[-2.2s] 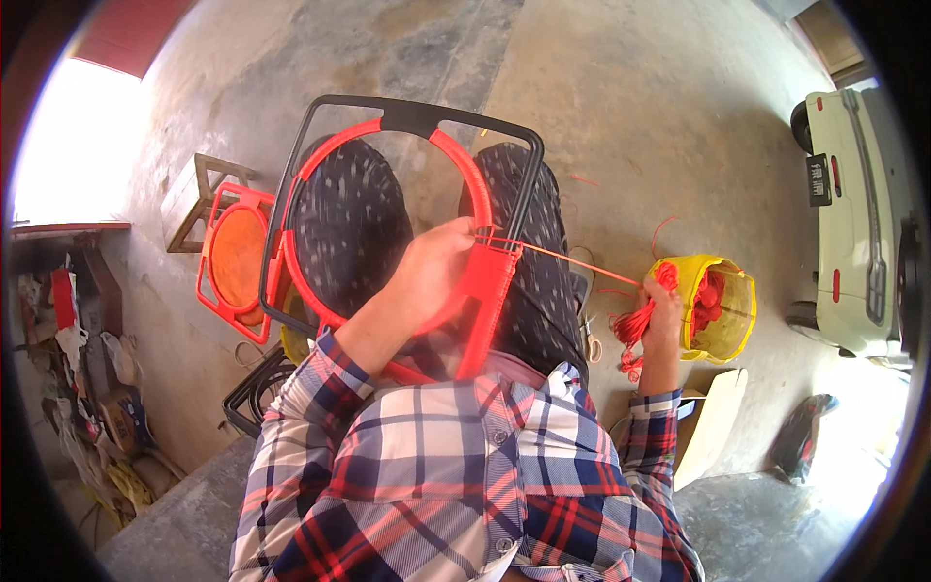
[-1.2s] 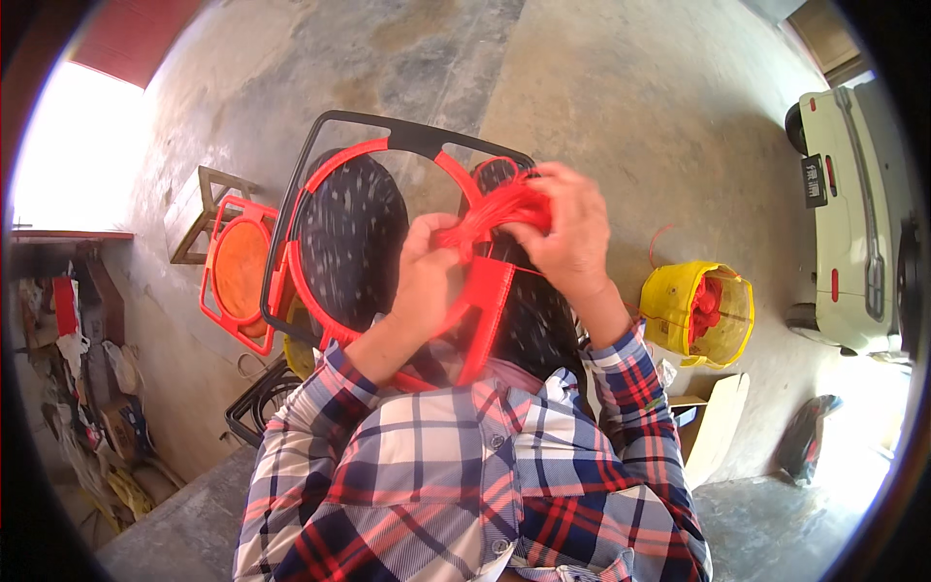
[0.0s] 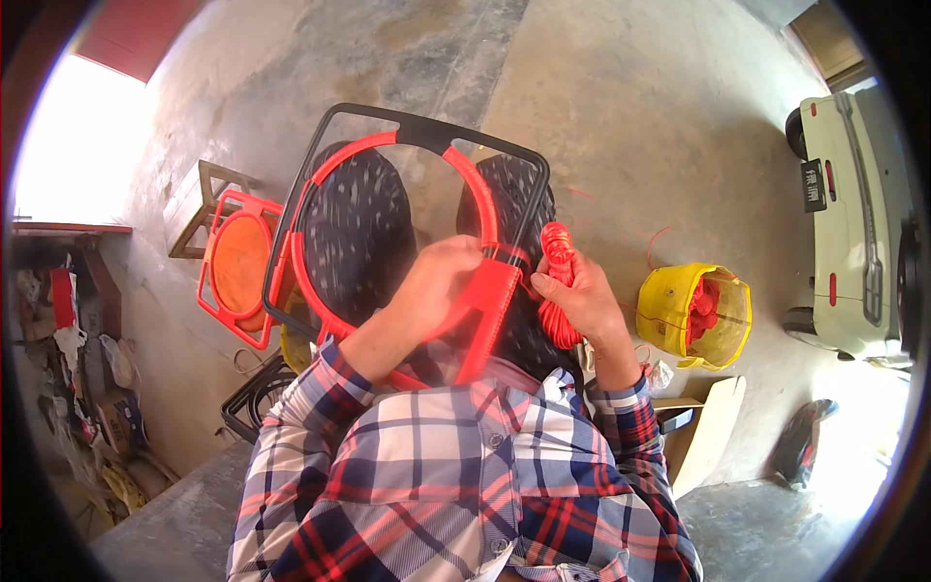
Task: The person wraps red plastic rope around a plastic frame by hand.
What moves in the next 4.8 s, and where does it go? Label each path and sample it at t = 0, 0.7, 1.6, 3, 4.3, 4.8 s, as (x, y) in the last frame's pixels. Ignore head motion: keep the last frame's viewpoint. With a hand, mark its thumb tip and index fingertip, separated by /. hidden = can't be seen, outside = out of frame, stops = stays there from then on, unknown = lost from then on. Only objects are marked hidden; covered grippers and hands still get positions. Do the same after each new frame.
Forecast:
bundle of red plastic rope: (557, 284) (551, 308) (473, 248) (588, 254) (583, 262) (559, 290)
left hand: (475, 260)/(494, 248) (506, 282)/(473, 222) (477, 268)/(491, 256) (462, 251)/(488, 239) (473, 249)/(494, 244) (484, 255)/(498, 245)
right hand: (535, 277)/(541, 272) (545, 322)/(520, 292) (495, 260)/(488, 230) (581, 238)/(587, 226) (624, 267)/(632, 232) (541, 259)/(548, 245)

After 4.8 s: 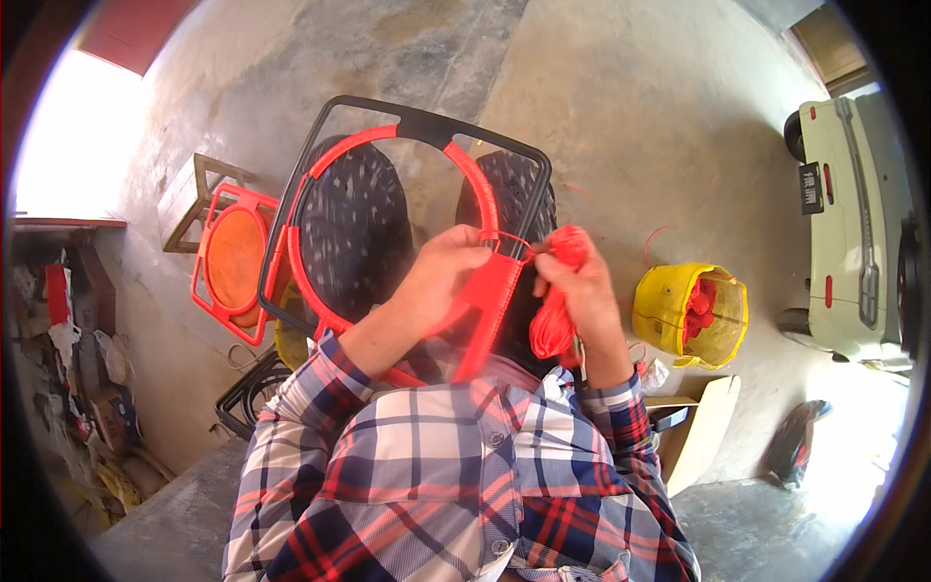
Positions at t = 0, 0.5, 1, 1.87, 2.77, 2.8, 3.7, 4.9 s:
bundle of red plastic rope: (559, 288) (660, 280) (562, 314) (555, 226) (585, 283) (587, 286) (481, 231) (581, 272)
left hand: (484, 252)/(499, 242) (476, 239)/(483, 246) (453, 211)/(502, 232) (445, 234)/(453, 215) (469, 244)/(496, 236) (468, 243)/(494, 235) (464, 230)/(473, 205) (480, 248)/(495, 241)
right hand: (542, 257)/(548, 243) (660, 253)/(660, 234) (559, 323)/(553, 285) (555, 226)/(557, 220) (563, 259)/(568, 263) (566, 263)/(572, 270) (493, 253)/(494, 222) (573, 245)/(572, 234)

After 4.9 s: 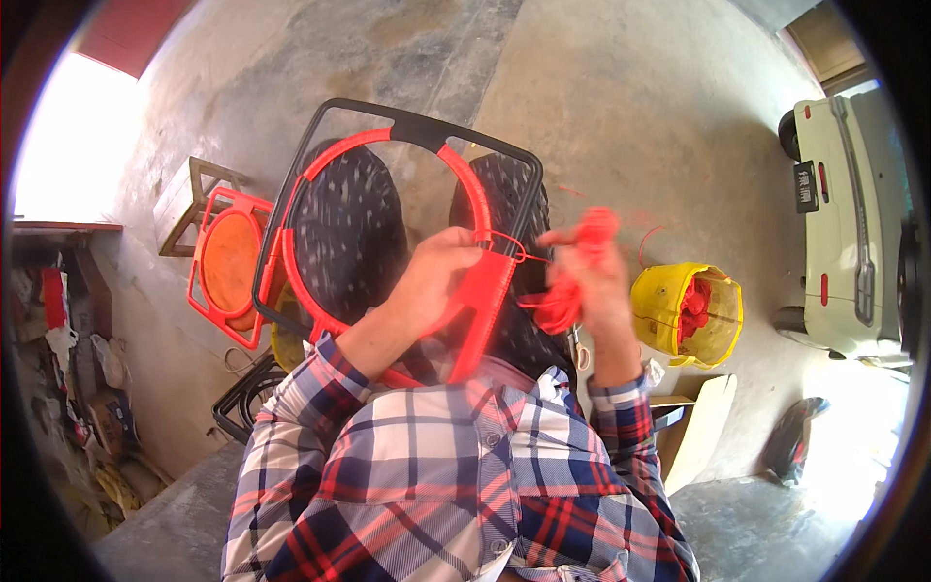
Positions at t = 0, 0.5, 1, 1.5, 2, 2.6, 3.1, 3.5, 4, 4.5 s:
bundle of red plastic rope: (576, 274) (620, 264) (589, 306) (484, 229) (566, 297) (553, 285) (584, 314) (583, 242) (469, 206) (602, 264)
left hand: (475, 250)/(490, 243) (475, 247)/(485, 246) (453, 212)/(497, 228) (443, 228)/(445, 220) (446, 225)/(456, 220) (462, 234)/(492, 230) (468, 249)/(489, 240) (463, 240)/(483, 230) (461, 257)/(467, 228) (470, 242)/(491, 232)
right hand: (568, 247)/(567, 236) (605, 255)/(609, 243) (586, 316)/(578, 293) (511, 241)/(546, 175) (578, 295)/(583, 293) (537, 268)/(536, 263) (568, 295)/(575, 301) (584, 232)/(591, 216) (509, 258)/(521, 245) (658, 281)/(649, 255)

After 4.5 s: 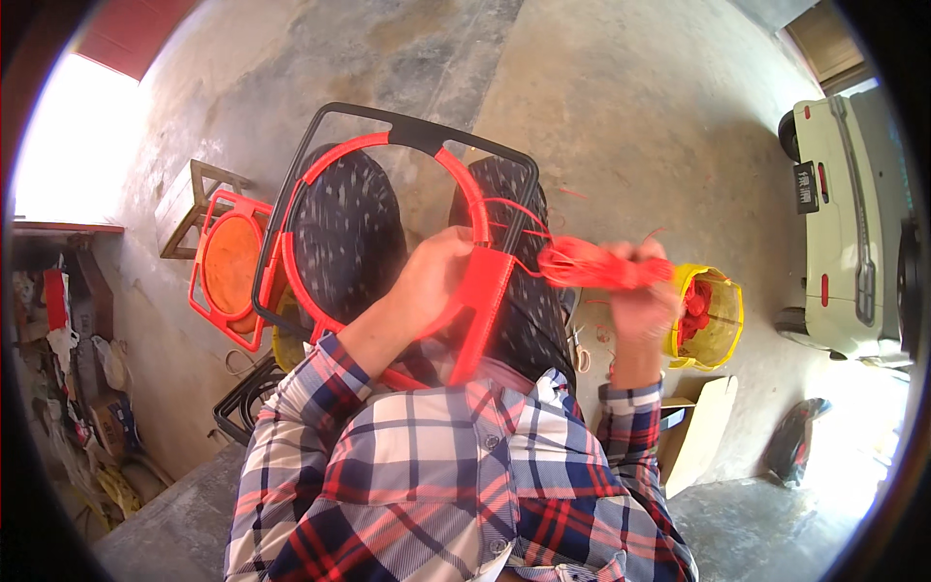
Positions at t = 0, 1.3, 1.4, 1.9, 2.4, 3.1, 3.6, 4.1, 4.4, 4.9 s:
bundle of red plastic rope: (599, 266) (673, 274) (714, 289) (539, 301) (482, 240) (521, 253) (604, 290) (575, 288) (578, 296) (554, 270)
left hand: (468, 245)/(489, 235) (473, 248)/(483, 247) (465, 235)/(487, 242) (459, 217)/(507, 234) (461, 243)/(454, 223) (451, 237)/(460, 232) (461, 219)/(493, 219) (468, 256)/(491, 242) (470, 254)/(489, 248) (473, 258)/(487, 251)
right hand: (656, 282)/(647, 257) (672, 247)/(677, 239) (723, 256)/(721, 256) (516, 284)/(530, 217) (503, 238)/(499, 198) (536, 251)/(555, 231) (605, 268)/(599, 241) (555, 262)/(566, 275) (570, 263)/(573, 277) (537, 234)/(542, 234)

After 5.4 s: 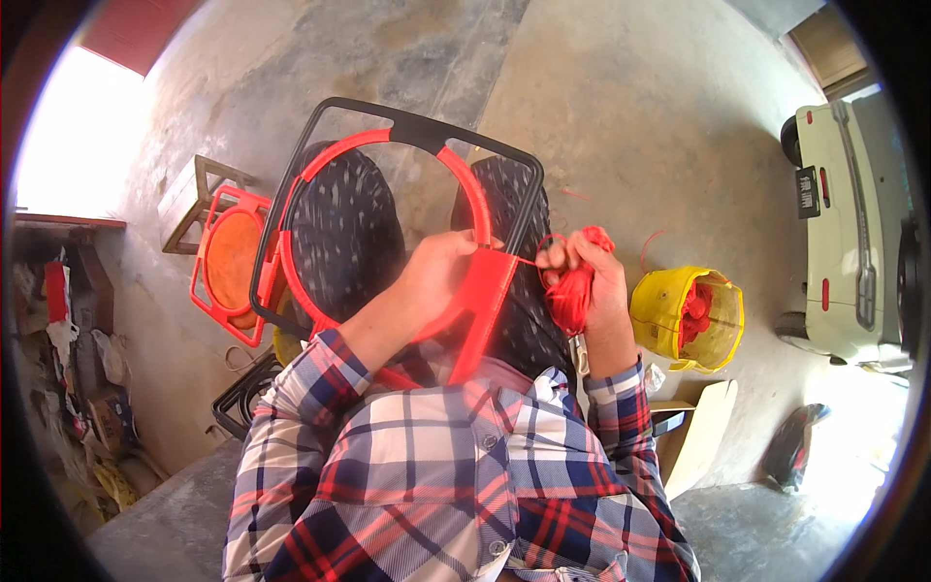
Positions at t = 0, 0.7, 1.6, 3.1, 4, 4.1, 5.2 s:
bundle of red plastic rope: (577, 279) (653, 304) (445, 233) (556, 289) (559, 270) (549, 264) (695, 278)
left hand: (473, 245)/(491, 240) (477, 243)/(498, 243) (475, 269)/(500, 242) (492, 261)/(493, 247) (443, 213)/(488, 235) (446, 213)/(497, 239) (459, 218)/(473, 218)
right hand: (580, 236)/(576, 252) (681, 271)/(677, 271) (507, 271)/(511, 243) (535, 261)/(539, 245) (558, 284)/(557, 253) (545, 270)/(545, 239) (722, 254)/(712, 251)

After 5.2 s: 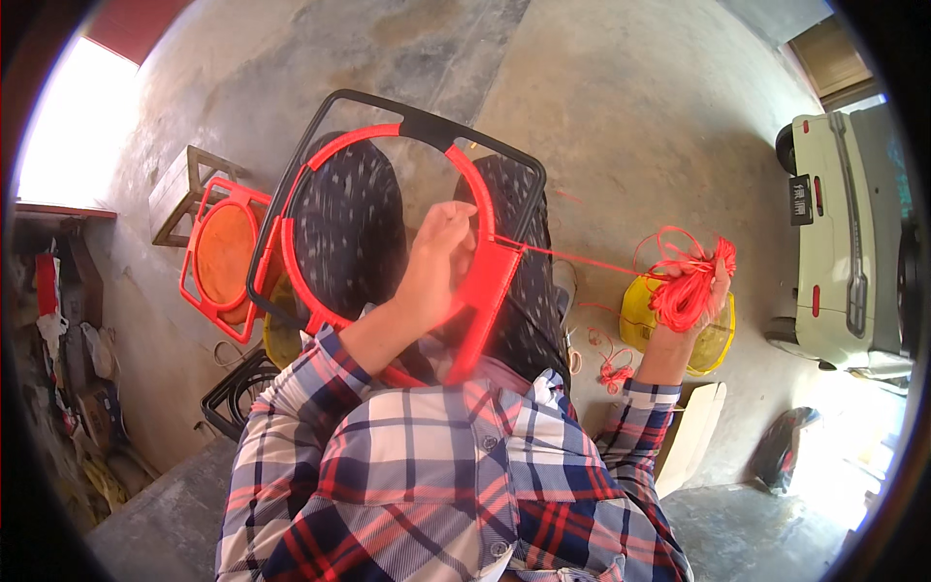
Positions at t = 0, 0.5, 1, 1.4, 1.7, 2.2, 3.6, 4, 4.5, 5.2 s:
bundle of red plastic rope: (691, 282) (567, 278) (567, 282) (568, 283) (568, 307) (646, 313) (652, 260) (587, 288) (563, 283) (547, 293)
left hand: (460, 215)/(473, 216) (469, 239)/(487, 235) (475, 244)/(488, 239) (480, 243)/(492, 237) (481, 251)/(493, 243) (478, 244)/(493, 234) (476, 254)/(500, 233) (480, 227)/(495, 235) (479, 237)/(492, 239) (506, 260)/(518, 265)
right hand: (718, 259)/(709, 255) (554, 257)/(557, 256) (559, 256)/(562, 258) (560, 258)/(562, 258) (558, 287)/(560, 282) (665, 297)/(660, 288) (650, 270)/(643, 237) (619, 259)/(601, 244) (547, 257)/(553, 242) (538, 268)/(547, 247)

